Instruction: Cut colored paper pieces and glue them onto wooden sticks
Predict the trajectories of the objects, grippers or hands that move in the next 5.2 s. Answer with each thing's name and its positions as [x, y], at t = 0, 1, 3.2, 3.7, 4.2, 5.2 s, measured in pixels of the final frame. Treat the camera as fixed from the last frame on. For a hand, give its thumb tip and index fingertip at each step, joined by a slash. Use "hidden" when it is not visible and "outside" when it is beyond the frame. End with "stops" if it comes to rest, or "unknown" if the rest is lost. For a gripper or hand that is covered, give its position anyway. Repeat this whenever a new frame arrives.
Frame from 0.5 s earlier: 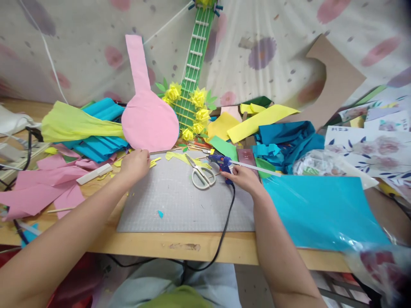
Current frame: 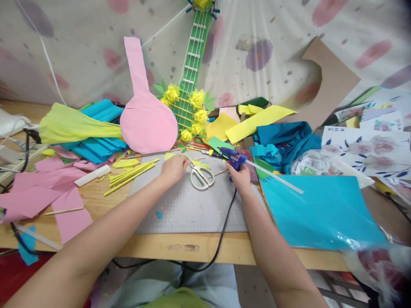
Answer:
pink paper guitar cutout: [147, 115] [147, 115] [162, 170] [167, 177] stops
bunch of yellow paper-wrapped sticks: [130, 176] [130, 176] [87, 178] [109, 179] stops
blue hot glue gun: [234, 158] [223, 164] stops
left hand: [189, 162]/[186, 165] [184, 154]/[186, 150] [106, 164]/[97, 167] [126, 157]/[120, 161] [152, 146]/[149, 145] [151, 150]/[148, 146]
right hand: [226, 164]/[228, 164] [219, 169]/[224, 169] [194, 164]/[199, 171] [197, 172]/[204, 179] stops

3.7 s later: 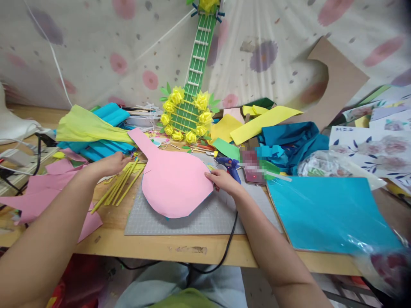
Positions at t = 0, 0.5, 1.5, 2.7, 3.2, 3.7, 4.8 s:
pink paper guitar cutout: [175, 180] [176, 180] [175, 180] [171, 150] [151, 116] [144, 123] [144, 123]
left hand: [133, 160]/[128, 163] [158, 148]/[155, 147] [156, 152]/[154, 148] [94, 119]/[94, 117] unknown
right hand: [203, 174]/[210, 181] [203, 173]/[209, 181] [203, 173]/[210, 180] [208, 158]/[210, 164] [181, 137]/[179, 142] [169, 141]/[167, 144] [185, 152]/[185, 153]

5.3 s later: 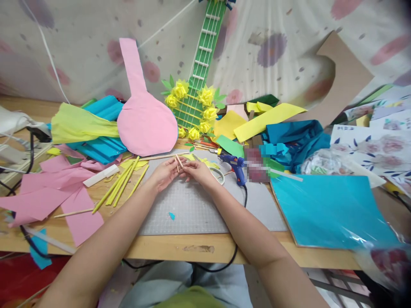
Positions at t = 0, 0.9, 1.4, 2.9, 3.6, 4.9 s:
white-handled scissors: [214, 172] [214, 172] [214, 172] [207, 171] [199, 177] [197, 177]
short wooden stick pieces: [179, 163] [185, 173] [183, 177] [179, 168] [181, 169] [183, 169]
left hand: [180, 161]/[184, 158] [190, 174]/[191, 167] [190, 178]/[193, 176] [184, 168]/[184, 167] [186, 169]/[186, 168] [185, 170]/[187, 170]
right hand: [182, 168]/[181, 168] [185, 167]/[183, 167] [185, 169]/[185, 170] [209, 175]/[210, 173] [192, 180]/[199, 172] [194, 179]/[200, 177]

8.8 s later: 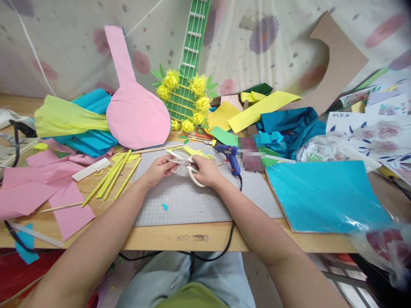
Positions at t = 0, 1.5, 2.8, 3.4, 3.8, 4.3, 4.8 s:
right hand: [189, 169]/[192, 168] [187, 169]/[191, 168] [189, 171]/[191, 168] [188, 170]/[192, 168] [186, 169]/[191, 168] [192, 163]/[196, 159] [186, 171]/[193, 169]

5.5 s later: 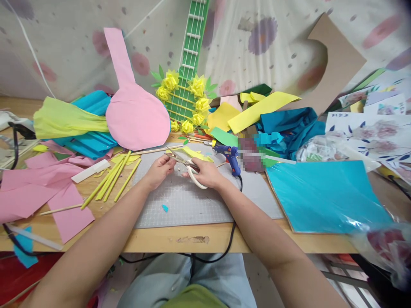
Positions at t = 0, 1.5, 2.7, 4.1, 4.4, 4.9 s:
white-handled scissors: [189, 164] [189, 164] [190, 165] [188, 168] [187, 167] [197, 157]
left hand: [178, 160]/[177, 161] [176, 158]/[178, 162] [176, 161]/[179, 168] [176, 165]/[177, 174] [175, 163]/[175, 173] [170, 155]/[175, 160]
right hand: [182, 175]/[191, 170] [183, 172]/[193, 172] [186, 174]/[197, 173] [186, 179]/[193, 174] [186, 177]/[196, 174] [197, 162]/[203, 162]

